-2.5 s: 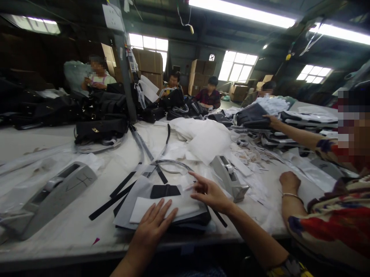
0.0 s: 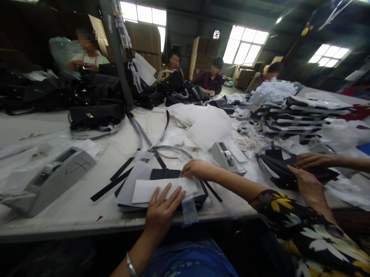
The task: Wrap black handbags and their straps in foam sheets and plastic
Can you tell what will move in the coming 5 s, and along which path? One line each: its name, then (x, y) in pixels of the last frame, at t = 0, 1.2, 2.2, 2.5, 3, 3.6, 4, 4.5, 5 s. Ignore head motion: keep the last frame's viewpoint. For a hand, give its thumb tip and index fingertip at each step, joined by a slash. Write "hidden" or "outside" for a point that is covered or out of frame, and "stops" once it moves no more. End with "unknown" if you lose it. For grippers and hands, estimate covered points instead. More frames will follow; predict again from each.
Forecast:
translucent plastic strip: hidden (189, 206) (186, 224) (185, 235) (190, 193) (188, 191) (187, 185) stops
left hand: (174, 202)/(186, 192) (176, 204)/(185, 191) (180, 202)/(186, 192) (181, 200)/(187, 192) (181, 202)/(187, 197) (178, 202)/(184, 194) (176, 204)/(188, 192) (174, 203)/(188, 192) (173, 202)/(188, 192)

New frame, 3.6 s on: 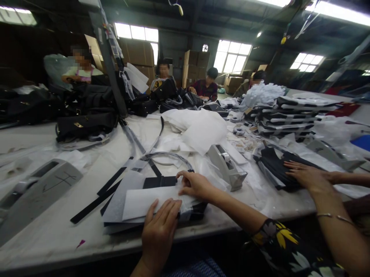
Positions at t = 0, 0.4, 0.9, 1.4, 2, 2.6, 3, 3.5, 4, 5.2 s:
translucent plastic strip: (186, 200) (185, 193) (186, 195) (186, 194) (186, 195) (186, 196) (186, 196) (187, 198) (186, 200) (186, 203)
piece of clear tape: hidden hidden hidden (233, 156) (245, 179) (252, 194) (202, 196) (184, 197) (182, 195) (180, 186)
right hand: (180, 193)/(177, 180) (183, 180)/(180, 170) (228, 160)/(230, 166) (234, 153)/(234, 160) (251, 180)/(247, 185) (254, 193)/(252, 193) (203, 200)/(204, 198) (183, 195)/(183, 192) (182, 197)/(181, 190) (178, 179)/(175, 177)

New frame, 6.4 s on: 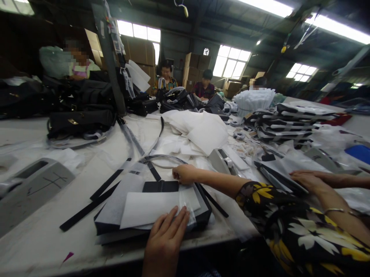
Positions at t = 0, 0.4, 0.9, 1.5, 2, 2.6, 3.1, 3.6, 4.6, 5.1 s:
black handbag covered in white foam sheets: (156, 208) (156, 208) (156, 208) (156, 208) (160, 204) (153, 194) (146, 186) (149, 184) stops
translucent plastic strip: (188, 207) (188, 207) (188, 207) (188, 207) (186, 204) (175, 190) (163, 176) (166, 174) (162, 174) (163, 173)
translucent plastic strip: hidden hidden hidden hidden hidden (223, 184) (214, 176) (218, 179) (171, 221) (158, 236)
left hand: (179, 229)/(190, 214) (175, 227)/(190, 214) (149, 231)/(164, 212) (134, 230)/(151, 214) (144, 235)/(151, 212) (136, 225)/(137, 204) (132, 211)/(120, 193) (135, 210)/(123, 193) (134, 208)/(119, 192) (134, 208)/(119, 191)
right hand: (181, 182)/(174, 179) (175, 198)/(174, 180) (173, 199)/(174, 182) (173, 258)/(176, 252) outside/(168, 255) (159, 270)/(153, 260) (219, 189)/(218, 181) (230, 171)/(224, 170) (170, 202)/(173, 184) (157, 232)/(161, 204)

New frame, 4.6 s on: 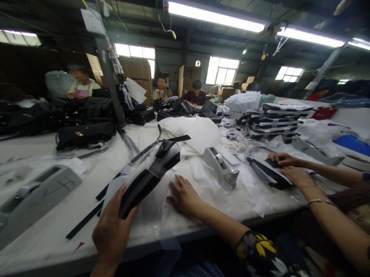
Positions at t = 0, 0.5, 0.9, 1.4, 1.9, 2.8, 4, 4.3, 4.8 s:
black handbag covered in white foam sheets: (145, 176) (146, 175) (152, 174) (169, 204) (175, 192) stops
translucent plastic strip: (157, 167) (157, 165) (172, 166) (198, 202) (187, 211) stops
translucent plastic strip: (169, 212) (157, 223) (158, 236) (169, 263) (157, 171) hidden (133, 249) (139, 234) (153, 239)
left hand: (135, 199)/(122, 184) (135, 199)/(122, 183) (138, 199)/(130, 182) (146, 229)/(158, 218) (146, 234)/(159, 226) (148, 233)/(159, 221) (138, 232)/(143, 219) (136, 225)/(147, 210) (145, 215)/(154, 199)
right hand: (167, 196)/(170, 181) (156, 220)/(159, 197) (151, 216)/(147, 201) (178, 238)/(167, 239) (156, 168)/(160, 172) unknown

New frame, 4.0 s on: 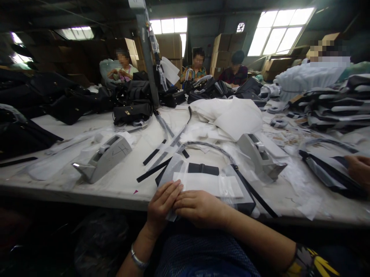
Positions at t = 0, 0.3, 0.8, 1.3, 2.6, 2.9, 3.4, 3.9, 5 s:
translucent plastic strip: (173, 205) (177, 196) (187, 203) (195, 216) (199, 217) (196, 221) (194, 177) (192, 176) (192, 167)
left hand: (176, 195)/(181, 186) (174, 189)/(183, 180) (181, 184)/(189, 173) (187, 183)/(194, 172) (187, 185)/(194, 176) (185, 186)/(194, 178) (188, 188)/(193, 182) (185, 188)/(191, 179) (194, 187)/(201, 173)
right hand: (182, 217)/(176, 222) (194, 228)/(190, 212) (185, 219)/(184, 227) (194, 245)/(194, 258) (207, 213)/(195, 209) (199, 230)/(191, 229) (199, 175)/(190, 173) (190, 169)/(193, 168) (266, 145)/(268, 153)

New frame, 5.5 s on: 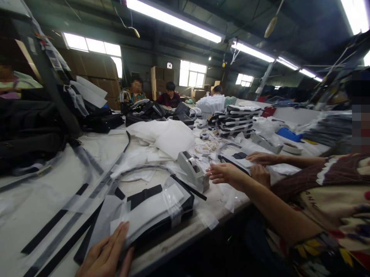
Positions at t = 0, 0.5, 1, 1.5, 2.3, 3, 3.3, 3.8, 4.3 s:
translucent plastic strip: (120, 218) (120, 219) (118, 222) (118, 226) (120, 219) stops
piece of clear tape: (206, 171) (209, 187) (112, 214) (119, 215) (120, 210) (122, 208) (125, 209) (121, 212) (121, 212)
left hand: (126, 250)/(130, 227) (127, 249)/(131, 225) (123, 249)/(126, 225) (125, 248)/(127, 224) (124, 248)/(126, 224) (121, 250)/(126, 226) (121, 255)/(127, 228) (122, 253)/(127, 226) (118, 251)/(126, 225)
right hand: (208, 163)/(207, 172) (208, 185)/(209, 188) (126, 219)/(105, 210) (121, 215)/(92, 213) (120, 201)/(98, 210) (126, 203)/(103, 199) (129, 195)/(105, 195) (122, 223)/(116, 208) (120, 207)/(116, 204)

